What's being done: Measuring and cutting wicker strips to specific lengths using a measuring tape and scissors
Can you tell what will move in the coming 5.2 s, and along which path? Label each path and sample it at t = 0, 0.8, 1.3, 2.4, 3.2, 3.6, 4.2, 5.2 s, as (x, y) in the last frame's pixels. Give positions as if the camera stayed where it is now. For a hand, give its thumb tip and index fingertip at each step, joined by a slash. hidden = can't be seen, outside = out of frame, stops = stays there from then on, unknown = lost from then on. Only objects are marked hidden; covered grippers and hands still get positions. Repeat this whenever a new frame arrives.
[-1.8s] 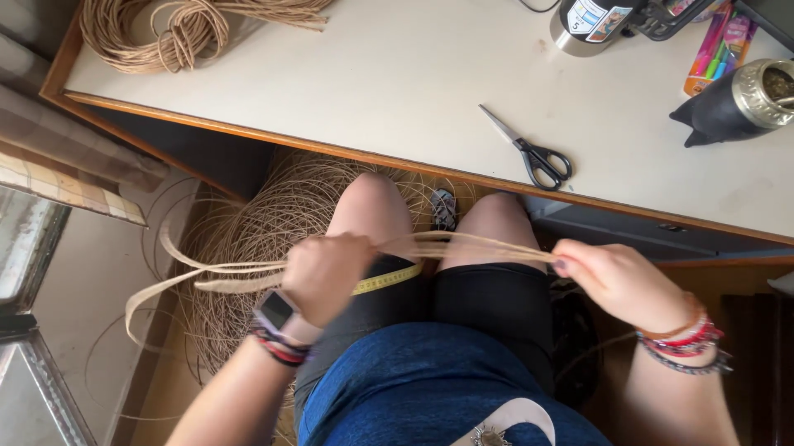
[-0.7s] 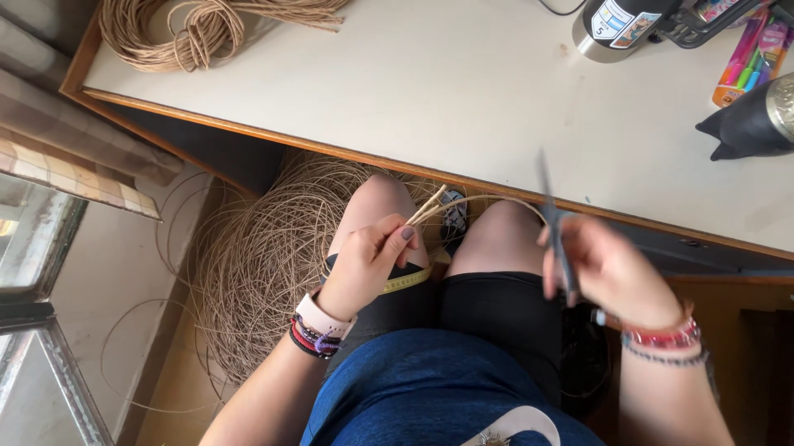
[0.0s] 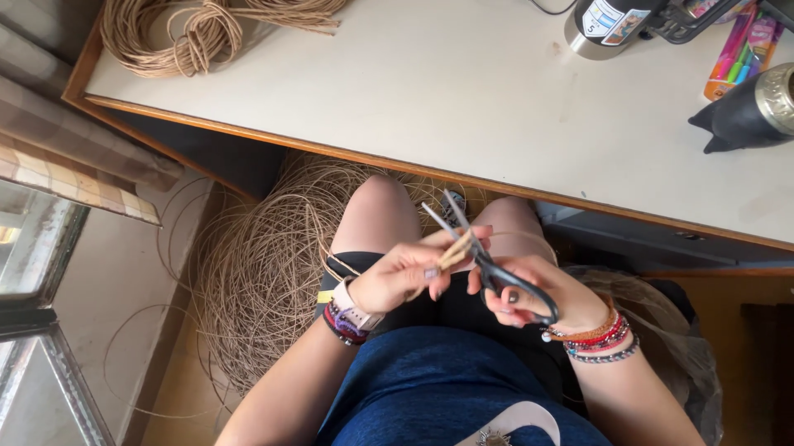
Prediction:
black-handled scissors: (485, 263) (544, 149) stops
bunch of tan wicker strips: (422, 270) (425, 252) (443, 258) (448, 261) (453, 259) (441, 236) (467, 272) (414, 265)
left hand: (441, 273)/(441, 301) (438, 242)/(437, 272) (455, 255)/(456, 283) (464, 255)/(473, 278) (461, 224)/(484, 232) (406, 172)/(428, 192) (466, 281)/(456, 253) (385, 254)/(385, 230)
right hand: (493, 293)/(473, 291) (516, 213)/(501, 195) (491, 228)/(482, 204) (491, 241)/(490, 208) (466, 247)/(492, 241) (462, 257)/(448, 282) (506, 288)/(505, 287) (558, 273)/(564, 285)

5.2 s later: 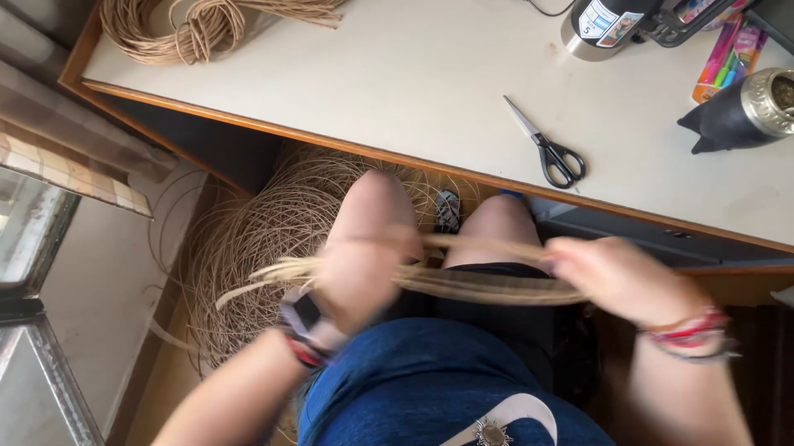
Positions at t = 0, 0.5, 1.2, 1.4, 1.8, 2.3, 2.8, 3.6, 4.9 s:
bunch of tan wicker strips: (416, 254) (398, 282) (397, 278) (420, 238) (393, 276) (414, 223) (422, 218) (422, 219) (430, 239)
left hand: (387, 243)/(387, 219) (501, 313)/(492, 253) (504, 308)/(494, 254) (374, 233)/(361, 253) (487, 296)/(477, 243) (375, 239)/(377, 228) (344, 223)/(345, 227) (356, 230)/(356, 227) (394, 249)/(390, 244)
right hand: (557, 264)/(562, 276) (499, 289)/(510, 292) (495, 285)/(507, 287) (594, 262)/(605, 275) (511, 286)/(518, 286) (573, 267)/(581, 275) (594, 259)/(613, 274) (595, 263)/(602, 275) (578, 247)/(579, 258)

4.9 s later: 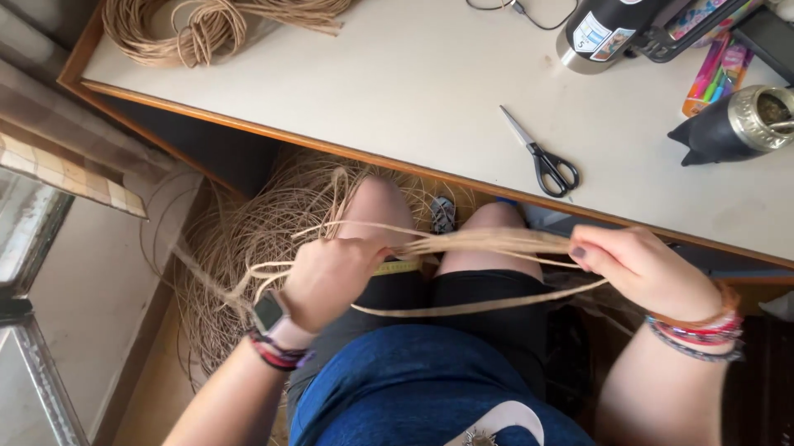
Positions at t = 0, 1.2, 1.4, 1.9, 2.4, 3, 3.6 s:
black-handled scissors: (538, 152) (538, 152) (538, 152) (538, 152) (538, 151) (541, 190) (477, 272)
bunch of tan wicker strips: (428, 244) (416, 222) (420, 262) (420, 262) (410, 262) (370, 249) (387, 281)
left hand: (392, 253)/(388, 248) (349, 235)/(345, 229) (469, 286)/(458, 236) (393, 265)/(390, 255) (464, 256)/(460, 263) (409, 237)/(411, 251) (435, 279)/(437, 291)
right hand: (574, 254)/(575, 265) (555, 255)/(553, 257) (490, 272)/(495, 273) (561, 277)/(562, 289) (554, 187)/(552, 161) (553, 218)/(551, 191) (476, 311)/(460, 292)

